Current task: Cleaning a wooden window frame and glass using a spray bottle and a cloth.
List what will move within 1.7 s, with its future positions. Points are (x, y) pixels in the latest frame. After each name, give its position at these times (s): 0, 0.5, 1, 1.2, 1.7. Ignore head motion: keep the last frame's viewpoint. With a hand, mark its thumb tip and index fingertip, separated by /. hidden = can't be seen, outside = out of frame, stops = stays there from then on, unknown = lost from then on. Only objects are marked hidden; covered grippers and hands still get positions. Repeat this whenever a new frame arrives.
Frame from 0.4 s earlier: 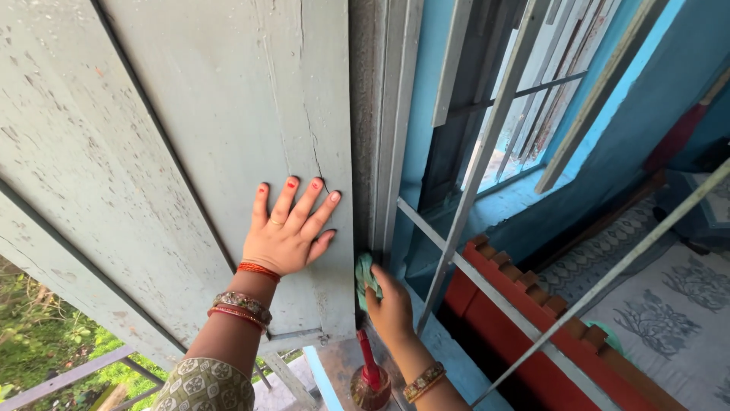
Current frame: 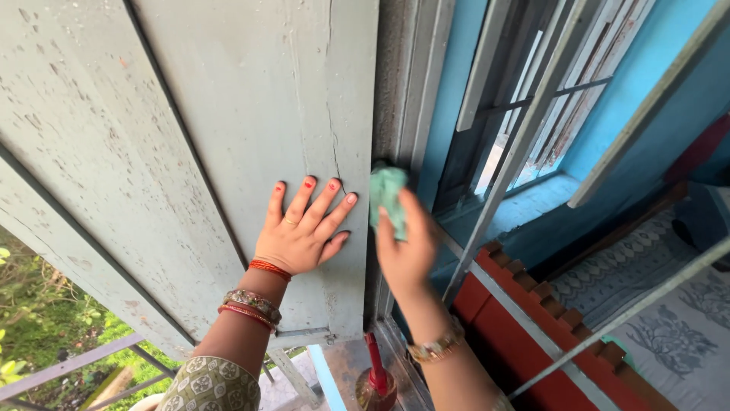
green cloth: (388, 201) (382, 273) (495, 368) (515, 390) (425, 355)
left hand: (346, 228)/(352, 194) (344, 234)/(350, 199) (329, 241)/(334, 201) (321, 240)/(324, 205) (334, 241)/(342, 198)
right hand: (387, 207)/(404, 187) (388, 281)/(397, 260) (504, 375)/(526, 341) (530, 397)/(557, 366) (451, 346)/(452, 317)

